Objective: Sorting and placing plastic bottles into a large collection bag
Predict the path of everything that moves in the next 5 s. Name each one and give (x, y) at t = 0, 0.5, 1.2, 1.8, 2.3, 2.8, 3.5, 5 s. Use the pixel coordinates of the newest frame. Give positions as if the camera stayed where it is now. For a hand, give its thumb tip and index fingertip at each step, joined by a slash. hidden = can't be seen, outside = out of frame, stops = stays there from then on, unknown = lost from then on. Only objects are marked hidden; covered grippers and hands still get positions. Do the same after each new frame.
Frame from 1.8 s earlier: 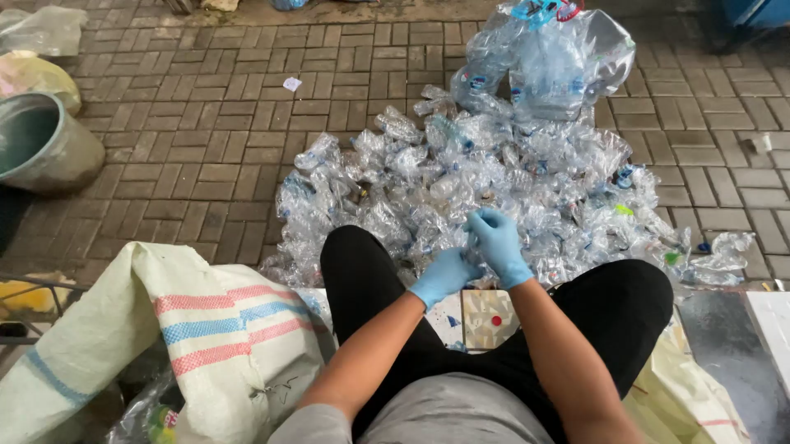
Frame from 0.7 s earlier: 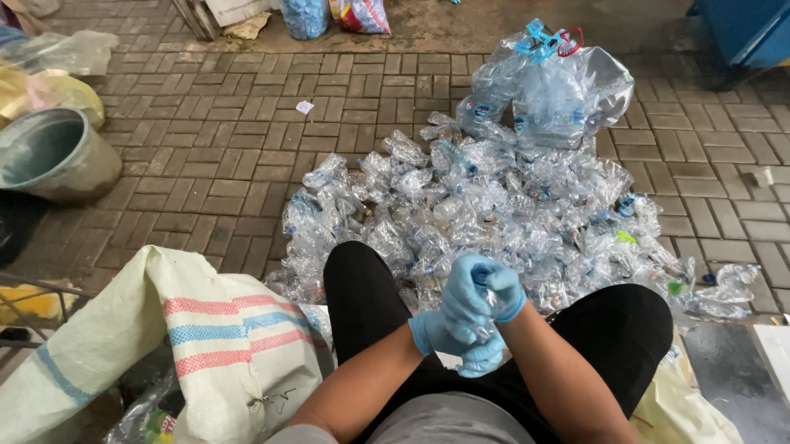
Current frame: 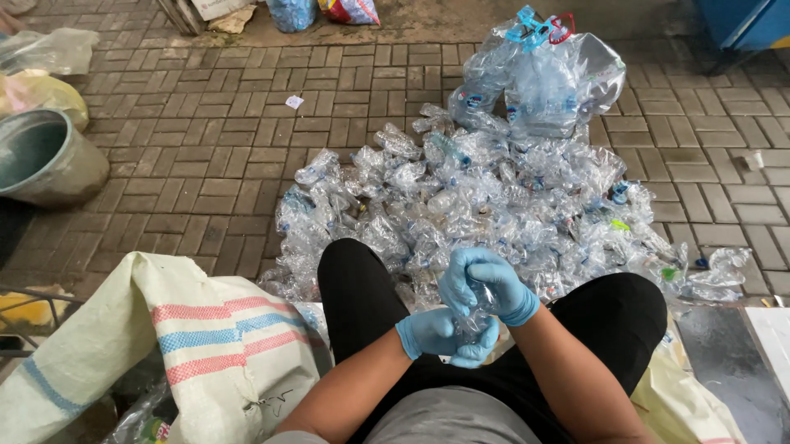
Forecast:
clear plastic bottle: (474, 313) (474, 287) (455, 273) (473, 282) (461, 255) (448, 238) outside hidden
left hand: (444, 330)/(485, 340) (484, 313)/(477, 311) (480, 299)/(472, 285) (472, 279)/(476, 273) (460, 276)/(445, 262) (426, 255)/(415, 235) outside (386, 313)/(383, 283)
right hand: (473, 268)/(462, 287) (455, 251)/(458, 266) (448, 248)/(448, 256) (460, 251)/(463, 257) (477, 240)/(473, 234) (481, 236)/(477, 223) (93, 387)/(99, 380) (452, 242)/(447, 223)

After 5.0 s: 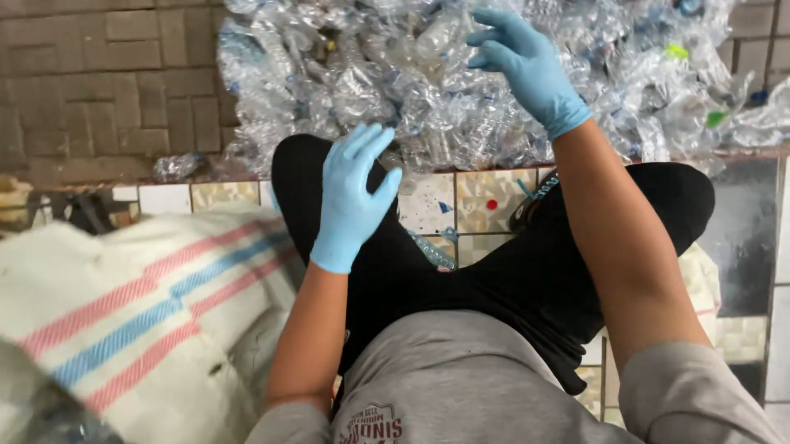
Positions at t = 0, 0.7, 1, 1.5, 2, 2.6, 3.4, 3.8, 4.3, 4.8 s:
clear plastic bottle: hidden outside outside outside (448, 40) (453, 134) (431, 171) (451, 162) (492, 135) (475, 153)
left hand: (396, 173)/(388, 132) (429, 70)/(420, 37) (431, 98)/(424, 71) (428, 78)/(415, 62) (461, 104)/(458, 84) (460, 162)/(452, 158) (426, 112)/(420, 107) (446, 112)/(439, 113) (460, 130)/(445, 154) (466, 185)/(446, 145)
right hand: (486, 50)/(477, 15) (460, 69)/(459, 52) (412, 61)/(411, 24) (437, 66)/(437, 47) (453, 112)/(475, 69) (439, 108)/(441, 96) (424, 109)/(426, 92) (433, 109)/(448, 88) (550, 68)/(508, 39) (454, 101)/(468, 79)

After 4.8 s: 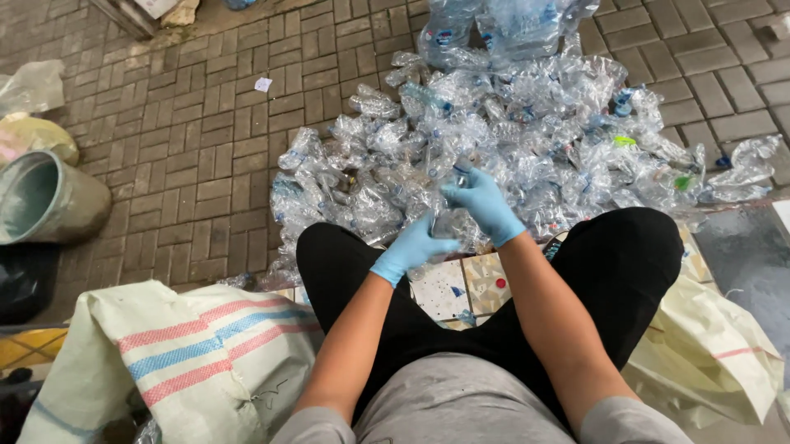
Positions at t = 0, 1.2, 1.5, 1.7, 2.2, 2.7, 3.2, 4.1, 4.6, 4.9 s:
clear plastic bottle: (452, 215) (446, 247) (447, 243) (449, 239) (454, 230) (454, 240) (456, 247) (443, 231) (455, 247) (455, 252)
left hand: (465, 254)/(447, 228) (423, 241)/(471, 254) (423, 248)/(462, 252) (435, 242)/(463, 245) (471, 254)/(454, 246) (466, 274)/(469, 276) (460, 267)/(481, 262) (456, 242)/(450, 233) (475, 261)/(472, 275) (443, 275)/(462, 277)
right hand: (439, 189)/(449, 175) (456, 192)/(437, 203) (454, 183)/(437, 193) (452, 181)/(435, 193) (440, 191)/(439, 202) (478, 178)/(441, 194) (464, 184)/(447, 211) (428, 202)/(431, 205) (472, 199)/(432, 213) (447, 204)/(439, 226)

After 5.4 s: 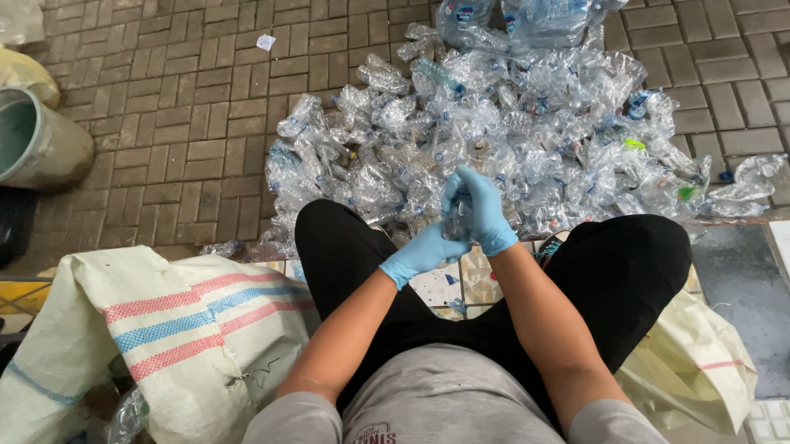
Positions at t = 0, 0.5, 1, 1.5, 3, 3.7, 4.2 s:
clear plastic bottle: (457, 217) (460, 189) (471, 169) (422, 161) hidden hidden hidden
left hand: (468, 251)/(461, 250) (486, 217)/(479, 207) (494, 195)/(491, 204) (442, 182)/(438, 171) outside (340, 194)/(321, 159) (404, 170)/(395, 149)
right hand: (461, 164)/(451, 192) (450, 156)/(454, 172) (447, 148)/(450, 145) (421, 144)/(408, 121) (59, 348)/(10, 344) (383, 166)/(378, 146) (469, 203)/(464, 181)

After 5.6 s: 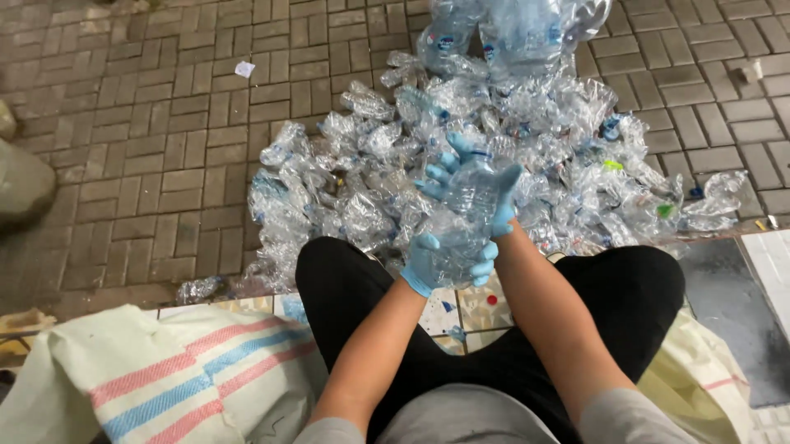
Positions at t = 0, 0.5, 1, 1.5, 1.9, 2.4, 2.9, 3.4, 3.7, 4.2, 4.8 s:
clear plastic bottle with blue neck ring: (463, 216) (458, 216) (458, 197) (474, 248) (467, 264) (472, 241) (456, 217) (474, 281) (473, 312) (459, 244) (465, 150)
left hand: (434, 242)/(494, 238) (475, 242)/(474, 243) (475, 210)/(462, 206) (461, 239)/(498, 262) (448, 245)/(476, 275) (483, 253)/(478, 245) (475, 234)/(468, 237) (478, 303)/(491, 310) (463, 328)/(467, 327) (476, 269)/(470, 263) (476, 166)/(467, 157)
right hand: (466, 183)/(458, 142) (458, 170)/(460, 176) (439, 162)/(453, 162) (513, 181)/(445, 160) (484, 197)/(466, 215) (461, 199)/(467, 209) (439, 196)/(445, 204) (492, 248)/(438, 248) (460, 288)/(450, 289) (434, 211)/(439, 217) (466, 126)/(465, 128)

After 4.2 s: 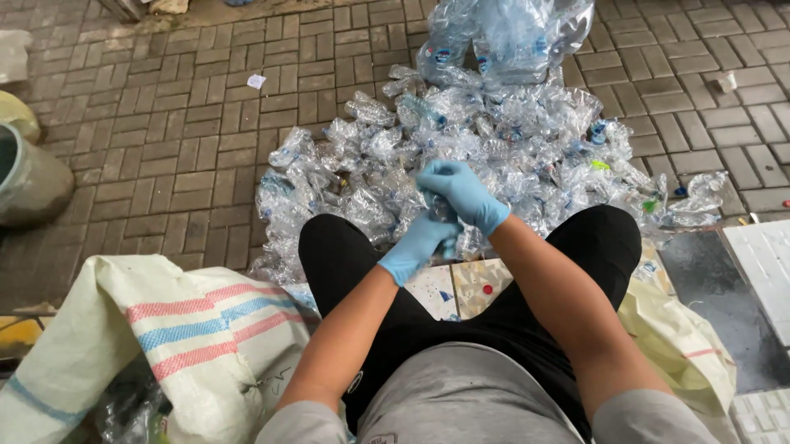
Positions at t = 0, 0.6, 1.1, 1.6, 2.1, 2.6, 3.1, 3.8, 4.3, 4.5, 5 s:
clear plastic bottle with blue neck ring: (441, 210) (448, 135) (433, 110) (174, 192) outside hidden hidden hidden hidden hidden hidden
clear ribbed plastic bottle with blue neck ring: hidden hidden hidden hidden hidden hidden hidden (457, 230) (457, 230) (455, 229) (449, 183)
left hand: (458, 234)/(452, 229) (459, 150)/(451, 144) (446, 129)/(436, 112) (206, 232)/(192, 221) outside outside (291, 235)/(273, 195) (430, 212)/(411, 191) (444, 225)/(433, 202) (445, 228)/(435, 206) (453, 220)/(426, 199)
right hand: (417, 178)/(422, 184) (447, 112)/(446, 114) (420, 85)/(427, 87) (151, 177)/(143, 175) (49, 413)/outside (47, 358)/outside (313, 195)/(293, 169) (474, 211)/(469, 207) (454, 273)/(470, 269) (457, 273)/(464, 271) (444, 221)/(453, 227)

